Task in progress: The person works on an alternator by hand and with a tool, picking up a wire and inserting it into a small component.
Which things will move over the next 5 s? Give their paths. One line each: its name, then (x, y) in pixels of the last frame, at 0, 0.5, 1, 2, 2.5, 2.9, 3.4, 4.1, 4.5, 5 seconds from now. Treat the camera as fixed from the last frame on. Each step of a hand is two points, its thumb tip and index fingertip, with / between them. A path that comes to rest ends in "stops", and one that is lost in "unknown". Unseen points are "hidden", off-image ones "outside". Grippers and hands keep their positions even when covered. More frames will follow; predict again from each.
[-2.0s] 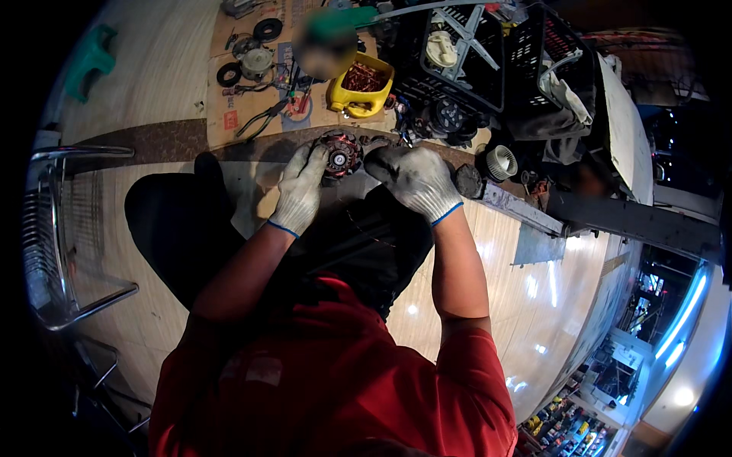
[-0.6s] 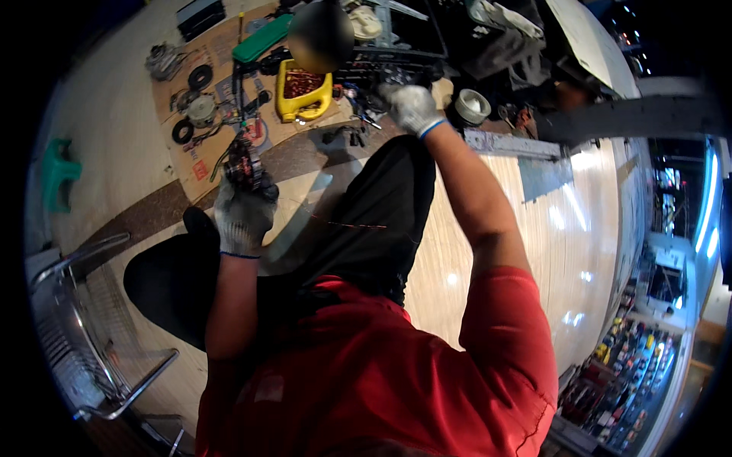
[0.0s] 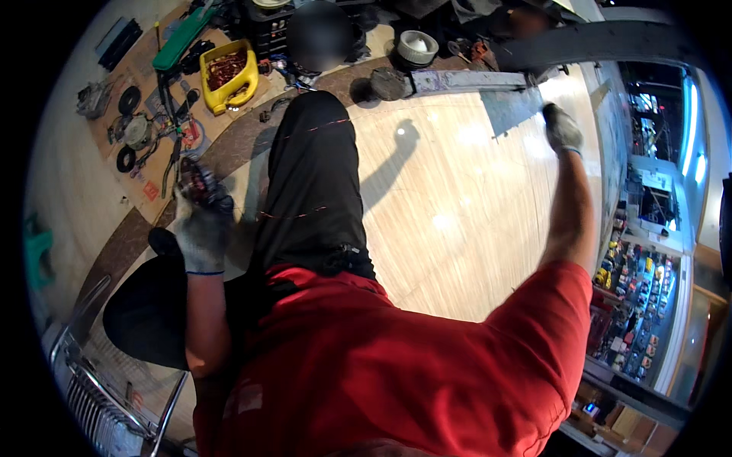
round motor armature with copper windings: (198, 182) (222, 166) (208, 165) (206, 164) (199, 173) (203, 180) (223, 169) (212, 161) stops
long thin copper wire: (311, 129) (282, 210) (236, 154) (311, 187) (338, 199) (342, 120) (317, 214) (294, 220) (226, 147) (245, 116)
left hand: (182, 189)/(198, 167) (196, 173)/(223, 156) (186, 177)/(198, 158) (182, 176)/(197, 155) (172, 186)/(189, 161) (182, 189)/(198, 165) (200, 177)/(219, 158) (192, 175)/(201, 154) (191, 171)/(197, 160) (183, 172)/(199, 152)
right hand: (546, 109)/(550, 112) (306, 135)/(299, 84) (251, 162)/(245, 150) (226, 154)/(199, 116) (344, 33)/(349, 24) (539, 103)/(539, 103) (558, 146)/(570, 128) (233, 171)/(218, 141) (247, 143)/(241, 134) (282, 105)/(284, 88)

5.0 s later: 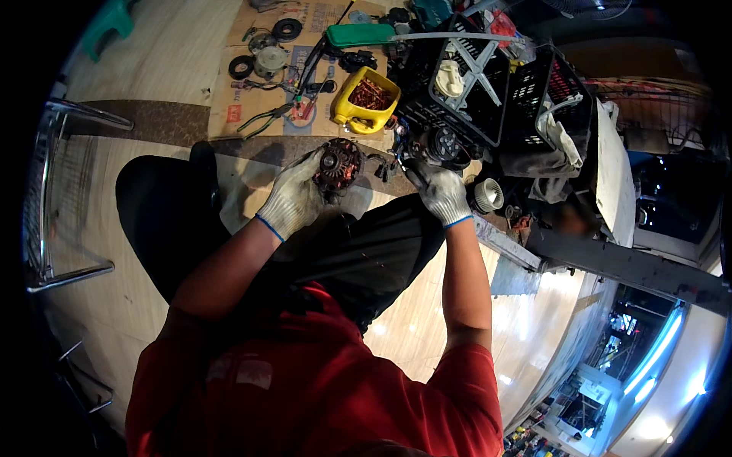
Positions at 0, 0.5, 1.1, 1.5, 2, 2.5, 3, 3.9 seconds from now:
round motor armature with copper windings: (339, 166) (336, 163) (323, 157) (337, 178) (356, 188) (347, 176) (346, 171) (328, 158)
long thin copper wire: (375, 154) (367, 207) (361, 254) (328, 254) (376, 277) (371, 267) (365, 255) (363, 253)
left hand: (313, 149)/(334, 148) (310, 151)/(333, 150) (300, 143)/(326, 136) (323, 166)/(346, 168) (340, 178)/(356, 175) (327, 169)/(343, 162) (334, 162)/(340, 158) (309, 150)/(331, 147)
right hand: (407, 174)/(415, 163) (349, 175)/(353, 144) (493, 199)/(499, 190) (562, 298)/(563, 302) (526, 283)/(551, 268) (359, 186)/(367, 144) (385, 166)/(387, 152) (350, 169)/(355, 150)

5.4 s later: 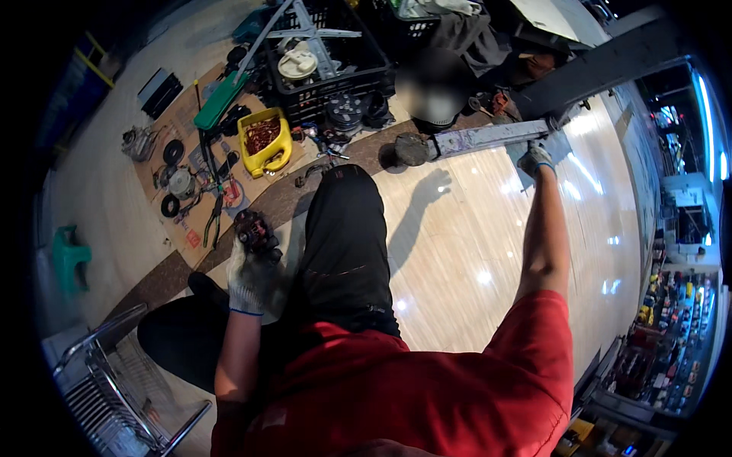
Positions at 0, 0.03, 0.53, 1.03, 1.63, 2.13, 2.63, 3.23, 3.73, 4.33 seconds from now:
round motor armature with copper windings: (254, 231) (254, 231) (258, 228) (249, 229) (258, 239) (243, 232) (227, 242) (230, 241) (236, 240) (258, 233)
long thin copper wire: (337, 272) (341, 271) (318, 253) (276, 218) (301, 266) (317, 262) (331, 259) (336, 274) stops
left hand: (238, 233)/(253, 216) (238, 233)/(254, 216) (238, 236)/(255, 220) (232, 236)/(241, 220) (234, 237)/(245, 224) (225, 240)/(242, 222) (211, 251)/(229, 241) (213, 244)/(226, 235) (222, 247)/(234, 231) (238, 244)/(253, 225)
right hand: (525, 161)/(532, 143) (520, 158)/(526, 140) (266, 187)/(271, 158) (281, 231)/(276, 214) (302, 193)/(308, 185) (280, 223)/(266, 190) (407, 169)/(399, 158) (645, 165)/(650, 165) (657, 157)/(658, 163) (443, 135)/(445, 106)

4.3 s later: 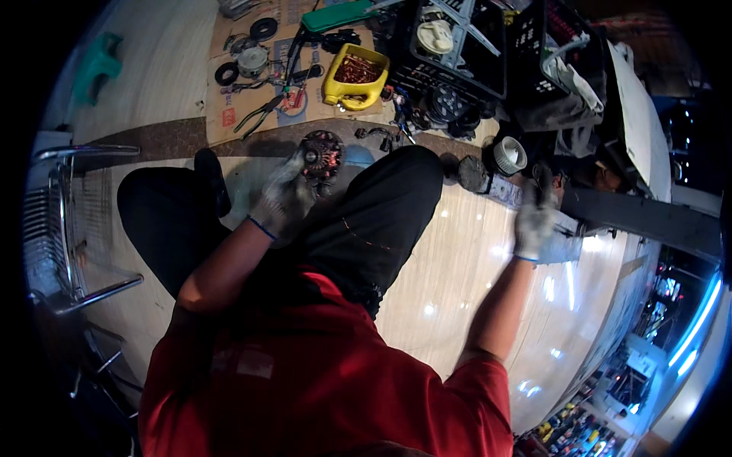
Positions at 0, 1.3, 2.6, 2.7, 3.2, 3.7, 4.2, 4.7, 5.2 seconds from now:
round motor armature with copper windings: (320, 155) (320, 149) (281, 145) (306, 147) (311, 156) (322, 158) (312, 145) (320, 152) (308, 141)
long thin copper wire: (368, 241) (367, 229) (397, 148) (422, 172) (332, 231) (368, 242) (342, 142) (347, 232) (352, 227)
left hand: (297, 152)/(319, 144) (298, 138)/(316, 129) (273, 147)/(292, 137) (286, 146)/(314, 137) (295, 153)/(317, 149) (299, 156)/(321, 149) (291, 144)/(309, 131) (300, 147)/(312, 140) (288, 138)/(309, 132)
right hand: (524, 189)/(541, 168) (386, 129)/(388, 122) (531, 197)/(532, 197) (578, 252)/(579, 254) (617, 259)/(621, 261) (428, 166)/(440, 127) (343, 156)/(340, 141) (359, 120)/(362, 108) (382, 145)/(383, 113)

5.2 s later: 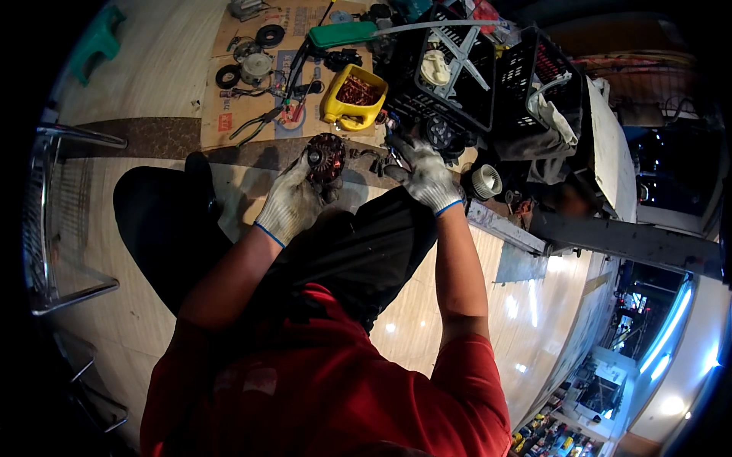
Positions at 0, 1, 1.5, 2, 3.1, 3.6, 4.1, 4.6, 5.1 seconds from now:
round motor armature with copper windings: (325, 159) (309, 150) (330, 173) (339, 172) (329, 170) (319, 165) (322, 163) (331, 174) (329, 166)
long thin copper wire: (354, 244) (346, 239) (342, 248) hidden (379, 252) (370, 245) (366, 244) (400, 187) (368, 252)
left hand: (306, 154)/(325, 150) (289, 153)/(312, 145) (313, 169)/(330, 164) (317, 166)/(333, 157) (310, 160)/(326, 149) (298, 155)/(319, 149) (302, 152)/(322, 148) (312, 164)/(331, 159) (310, 162)/(331, 157)
right hand: (390, 169)/(392, 140) (493, 199)/(494, 197) (549, 238)/(556, 227) (358, 182)/(357, 145) (367, 174)/(381, 127) (362, 155)/(359, 141) (444, 168)/(444, 165) (538, 231)/(536, 229) (431, 166)/(451, 134)

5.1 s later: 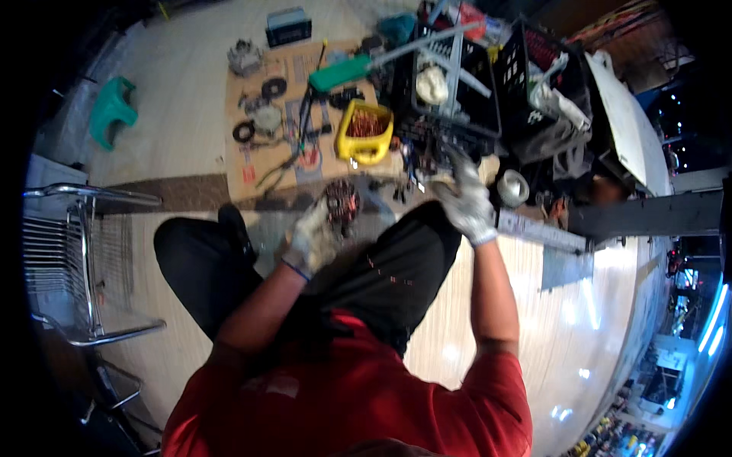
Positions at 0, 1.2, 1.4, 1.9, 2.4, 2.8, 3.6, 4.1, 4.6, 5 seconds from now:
round motor armature with copper windings: (341, 202) (340, 198) (345, 202) (327, 192) (302, 183) (311, 193) (334, 200) (324, 197) (330, 197) (335, 201)
long thin copper wire: (389, 278) (386, 271) (381, 269) (400, 272) (414, 277) (408, 276) (391, 272) stops
left hand: (322, 201)/(342, 193) (321, 196)/(332, 186) (327, 197)/(337, 191) (304, 191)/(326, 181) (282, 189)/(298, 177) (297, 191)/(315, 183) (315, 200)/(329, 188) (307, 200)/(311, 188) (313, 198)/(318, 189) (324, 197)/(327, 194)
right hand: (437, 186)/(449, 150) (379, 207)/(377, 199) (382, 197)/(381, 186) (413, 181)/(408, 173) (518, 194)/(519, 188) (640, 262)/(637, 266) (389, 181)/(394, 147) (351, 199)/(350, 191) (361, 196)/(360, 188) (369, 194)/(367, 185)

